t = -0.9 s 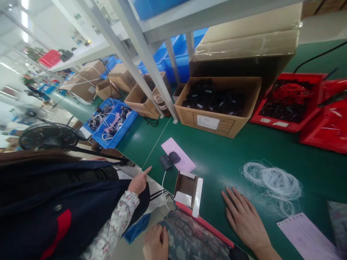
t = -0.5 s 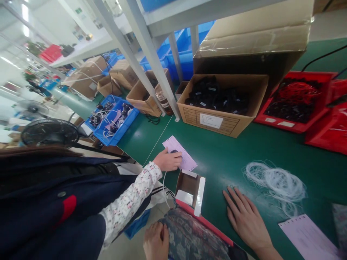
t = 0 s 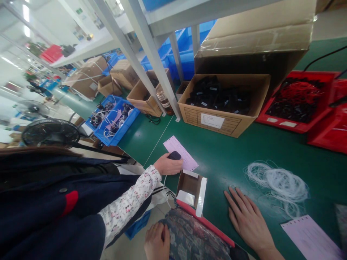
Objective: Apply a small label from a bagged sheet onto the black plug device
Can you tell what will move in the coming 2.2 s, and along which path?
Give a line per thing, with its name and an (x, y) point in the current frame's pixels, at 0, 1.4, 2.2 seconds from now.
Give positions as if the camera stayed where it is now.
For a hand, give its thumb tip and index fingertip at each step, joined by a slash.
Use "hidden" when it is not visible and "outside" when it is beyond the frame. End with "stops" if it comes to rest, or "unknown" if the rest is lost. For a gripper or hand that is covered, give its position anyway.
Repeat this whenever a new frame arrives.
left hand: (172, 155)/(180, 160) (162, 159)/(167, 159) (170, 148)/(187, 145)

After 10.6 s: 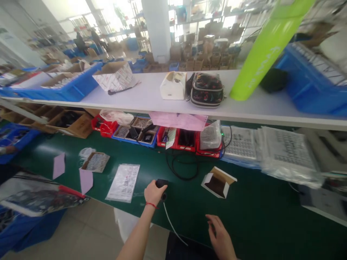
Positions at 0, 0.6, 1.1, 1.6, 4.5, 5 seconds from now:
black plug device with white cable: (162, 187) (168, 177) (168, 181) stops
left hand: (165, 186)/(159, 188) (170, 179)/(163, 176) unknown
right hand: (210, 225)/(204, 217) (244, 210)/(240, 203) (286, 175)/(281, 172) (258, 158)/(252, 153) (246, 155)/(247, 144) (248, 153)/(246, 148)

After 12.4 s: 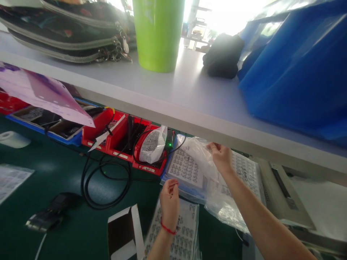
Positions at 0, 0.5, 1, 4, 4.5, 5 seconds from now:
crumpled clear plastic bag of labels: hidden hidden (199, 158) (216, 165) (222, 163) (220, 169)
left hand: (175, 184)/(176, 181) (170, 182)/(173, 177) (172, 181)/(177, 181) (208, 159)/(207, 155) (204, 160)/(222, 162) (176, 171)/(172, 162)

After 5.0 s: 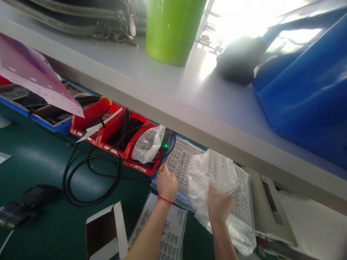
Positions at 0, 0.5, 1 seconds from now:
crumpled clear plastic bag of labels: (214, 177) (211, 173) (208, 168)
small white label sheet: (181, 160) (184, 161) (192, 161)
left hand: (169, 174)/(165, 164) (180, 172)/(180, 175) (205, 174)/(198, 167)
right hand: (211, 181)/(212, 191) (206, 183)/(208, 185) (193, 186)/(197, 175)

